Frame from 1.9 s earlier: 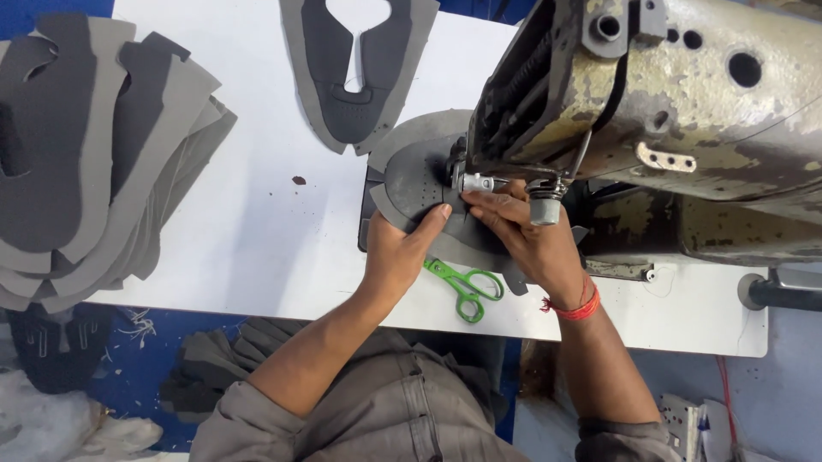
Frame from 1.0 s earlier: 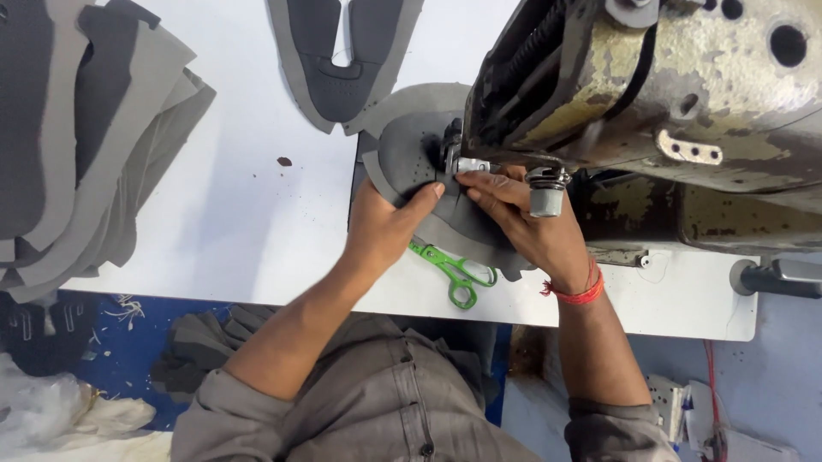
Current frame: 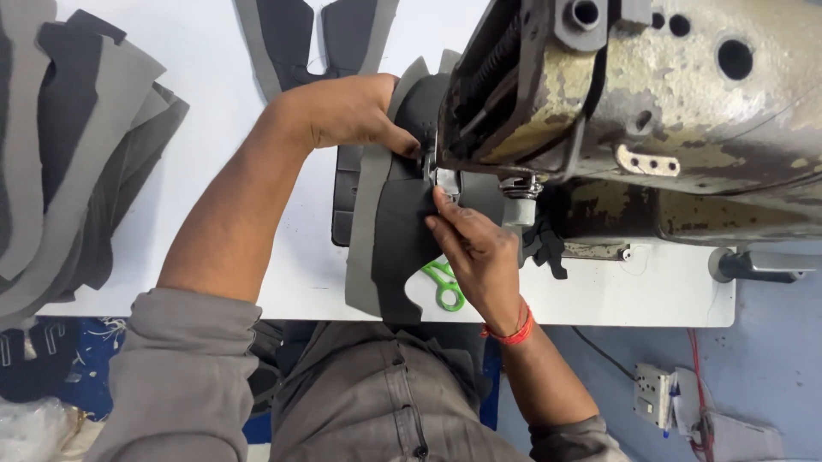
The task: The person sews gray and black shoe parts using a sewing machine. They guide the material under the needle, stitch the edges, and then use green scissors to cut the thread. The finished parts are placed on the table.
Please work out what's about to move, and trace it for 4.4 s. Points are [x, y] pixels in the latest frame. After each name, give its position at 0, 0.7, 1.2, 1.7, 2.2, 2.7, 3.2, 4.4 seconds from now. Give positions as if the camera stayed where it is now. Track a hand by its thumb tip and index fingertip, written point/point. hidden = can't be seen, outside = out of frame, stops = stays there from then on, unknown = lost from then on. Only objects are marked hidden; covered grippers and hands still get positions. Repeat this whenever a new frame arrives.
gray and black shoe upper: [417, 186] [415, 168] [414, 166] [414, 158] [398, 201] [392, 195] [392, 194] [410, 173]
left hand: [412, 157]/[404, 140] [406, 184]/[402, 169] [406, 177]/[402, 161] [402, 166]/[397, 147] [399, 394]/[382, 382] [402, 181]/[383, 190] [392, 185]/[403, 177] [424, 197]/[407, 184]
right hand: [430, 223]/[436, 191] [421, 258]/[443, 201] [423, 247]/[442, 197] [431, 245]/[434, 203] [446, 230]/[453, 193] [420, 239]/[437, 194] [415, 234]/[434, 189] [492, 176]/[483, 161]

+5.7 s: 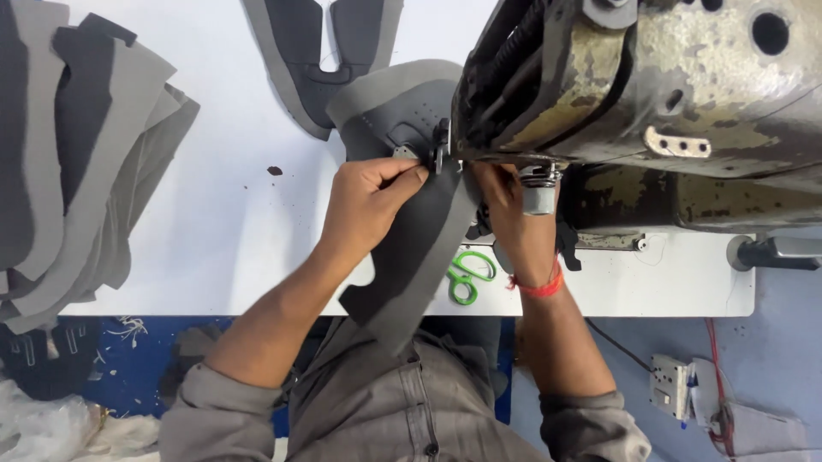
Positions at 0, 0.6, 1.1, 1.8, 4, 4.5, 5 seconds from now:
gray and black shoe upper: [421, 193] [433, 185] [435, 183] [415, 186] [418, 153] [386, 120] [365, 138]
left hand: [427, 178]/[430, 176] [438, 189]/[438, 163] [435, 183]/[436, 159] [394, 200]/[391, 167] [478, 95]/[444, 76] [406, 49]/[374, 46] [345, 106]/[311, 108]
right hand: [480, 165]/[479, 154] [489, 171]/[494, 164] [465, 208]/[482, 169] [503, 201]/[487, 179] unknown

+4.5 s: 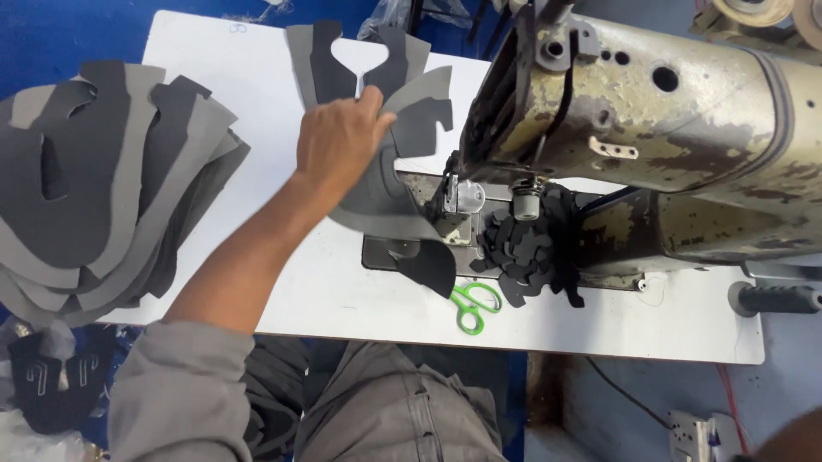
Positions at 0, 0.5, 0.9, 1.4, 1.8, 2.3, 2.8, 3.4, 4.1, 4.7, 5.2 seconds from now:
gray and black shoe upper: [383, 180] [366, 193] [353, 229] [341, 240] [340, 242] [340, 100] [336, 119] stops
green scissors: [467, 303] [467, 303] [467, 303] [449, 318] [388, 298] [433, 299] [446, 284] stops
left hand: [395, 122]/[370, 120] [346, 164]/[319, 166] [333, 193]/[307, 189] [323, 194]/[299, 188] [322, 202]/[296, 199] [329, 86]/[330, 57] [416, 329]/[414, 324] [421, 328]/[414, 328] [424, 331]/[416, 331] [425, 332]/[417, 330] [424, 331]/[408, 335]

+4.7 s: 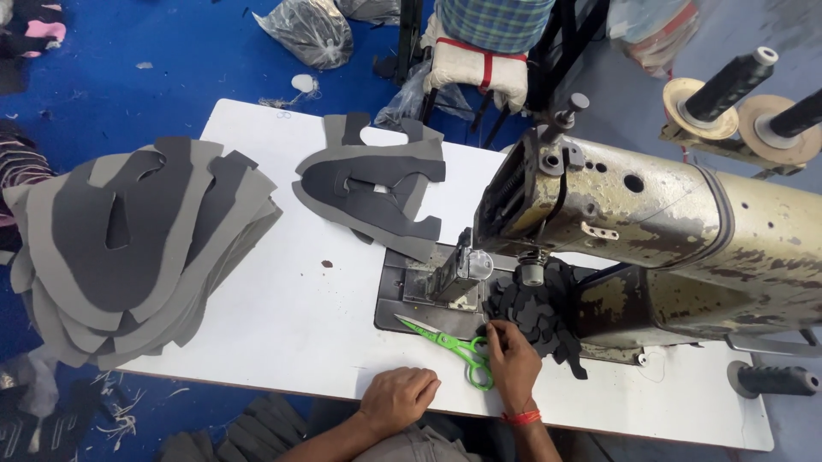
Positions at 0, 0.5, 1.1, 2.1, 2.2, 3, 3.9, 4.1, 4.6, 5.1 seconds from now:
small black fabric piece: hidden hidden hidden hidden hidden [555, 339] [588, 309] [588, 307] [560, 325] [535, 335]
left hand: [437, 385]/[429, 384] [435, 385]/[419, 389] [430, 374]/[416, 371] [423, 373]/[427, 373] [425, 374]/[428, 376] [426, 376]/[429, 379] [428, 372]/[432, 375] [430, 372]/[435, 375] [181, 271]/[183, 262] [107, 242]/[2, 236]
right hand: [490, 327]/[493, 323] [490, 326]/[494, 322] [490, 328]/[494, 323] [491, 327]/[494, 322] [496, 328]/[498, 322] [543, 347]/[549, 337] [605, 324]/[612, 315] [597, 326]/[605, 310] [575, 334]/[572, 320] [547, 345]/[545, 331]

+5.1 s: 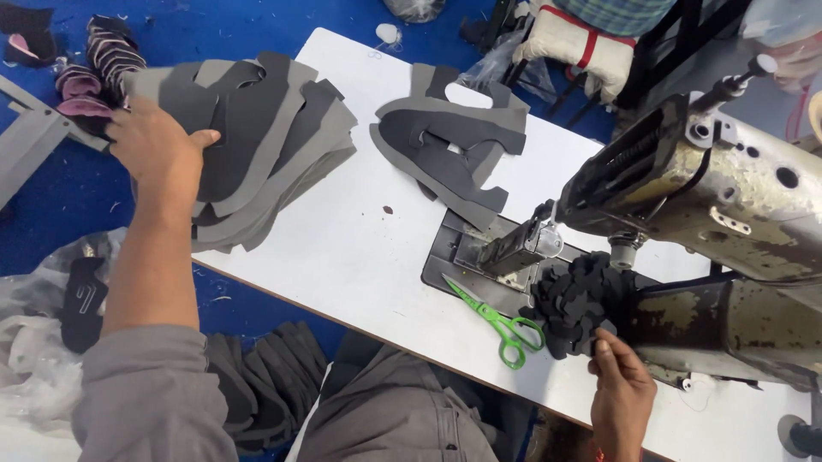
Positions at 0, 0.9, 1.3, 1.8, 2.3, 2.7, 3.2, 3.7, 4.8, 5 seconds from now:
gray and black shoe upper: [221, 128] [498, 317] [508, 265] [512, 270] [502, 270] [503, 270] [505, 272] stops
small black fabric piece: [593, 334] hidden hidden [640, 288] [519, 288] [519, 291] [523, 296] stops
left hand: [211, 135]/[128, 104] [446, 321]/[455, 297] [507, 218]/[506, 217] [509, 262]/[516, 254] [495, 278]/[497, 278] [505, 287]/[507, 277] [510, 287]/[513, 281] [507, 291]/[507, 283] stops
right hand: [605, 346]/[604, 333] [518, 346]/[515, 349] [596, 251]/[593, 250] [638, 286]/[646, 276] [536, 300]/[541, 281] [536, 300]/[543, 281] [540, 311]/[558, 306] stops

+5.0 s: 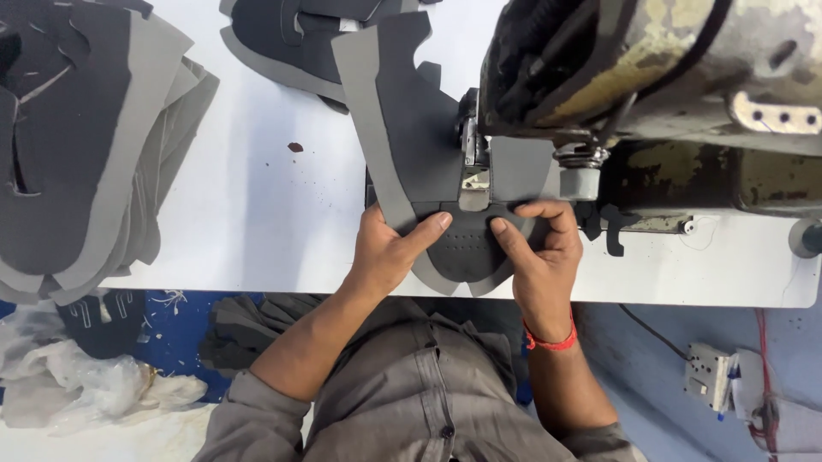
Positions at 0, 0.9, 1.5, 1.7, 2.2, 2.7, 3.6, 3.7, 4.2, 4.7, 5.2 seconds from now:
gray and black shoe upper: [450, 187] [456, 136] [454, 123] [453, 122] [455, 124] [466, 134] [446, 130] [450, 136] [450, 137] [462, 149] [459, 136]
small black fabric piece: [473, 219] [479, 156] [477, 149] [468, 151] [467, 148] [474, 126] [462, 143] [464, 146] [462, 146] [463, 135] [468, 113]
left hand: [444, 218]/[445, 207] [454, 148]/[450, 132] [457, 148]/[408, 88] [448, 151]/[394, 86] [452, 140]/[411, 61] [465, 105]/[490, 39] [455, 180]/[453, 168] [463, 177]/[462, 168] [456, 164]/[454, 156] [453, 125]/[432, 109] [463, 109]/[466, 68]
right hand: [499, 224]/[521, 214] [514, 163]/[537, 150] [489, 158]/[494, 136] [483, 160]/[494, 141] [479, 155]/[494, 141] [479, 147]/[496, 140] [483, 166]/[484, 144] [484, 168]/[484, 145] [486, 170]/[485, 144] [484, 167]/[487, 137] [486, 168]/[495, 130]

